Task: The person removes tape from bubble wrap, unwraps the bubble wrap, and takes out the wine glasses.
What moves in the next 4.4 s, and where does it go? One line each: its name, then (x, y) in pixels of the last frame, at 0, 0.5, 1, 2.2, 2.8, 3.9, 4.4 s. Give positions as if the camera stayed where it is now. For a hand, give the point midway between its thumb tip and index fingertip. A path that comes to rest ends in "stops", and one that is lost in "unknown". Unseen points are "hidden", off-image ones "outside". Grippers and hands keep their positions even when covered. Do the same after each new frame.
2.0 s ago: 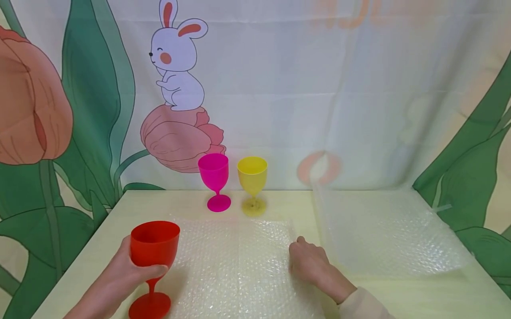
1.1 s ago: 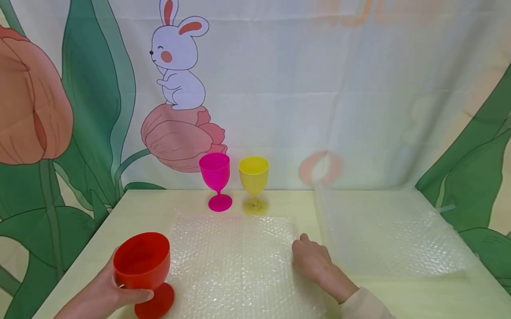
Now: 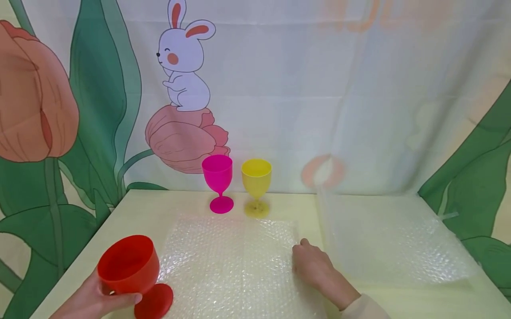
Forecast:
red plastic wine glass: (135, 277) (136, 280) (137, 278) (146, 253) (153, 233) (168, 204) (173, 196)
left hand: (147, 260) (148, 261) (148, 259) (156, 235) (165, 218) (175, 193) (180, 185)

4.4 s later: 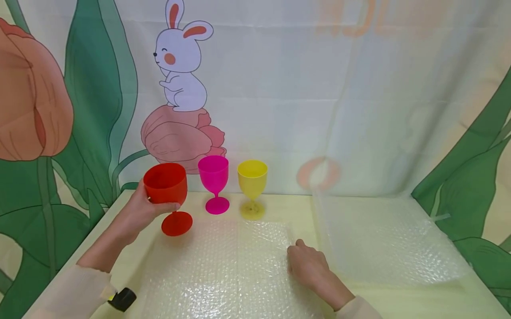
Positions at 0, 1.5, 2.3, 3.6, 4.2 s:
red plastic wine glass: (168, 197) (179, 177) (177, 183) stops
left hand: (176, 185) (184, 167) (184, 174) (181, 176) (181, 177)

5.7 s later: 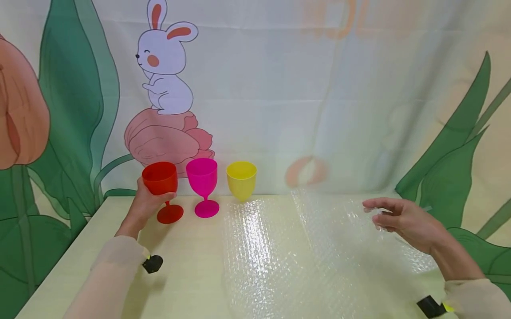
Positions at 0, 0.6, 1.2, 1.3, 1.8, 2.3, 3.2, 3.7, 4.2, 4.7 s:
clear bubble wrap sheet: (315, 258) (344, 241) (377, 223) (384, 221) (380, 225) (375, 227) (374, 230) (374, 231) (371, 231) (368, 232)
right hand: (350, 206) (375, 197) (400, 187) (403, 184) (401, 180) (393, 186) (388, 195) (387, 194) (384, 193) (381, 198)

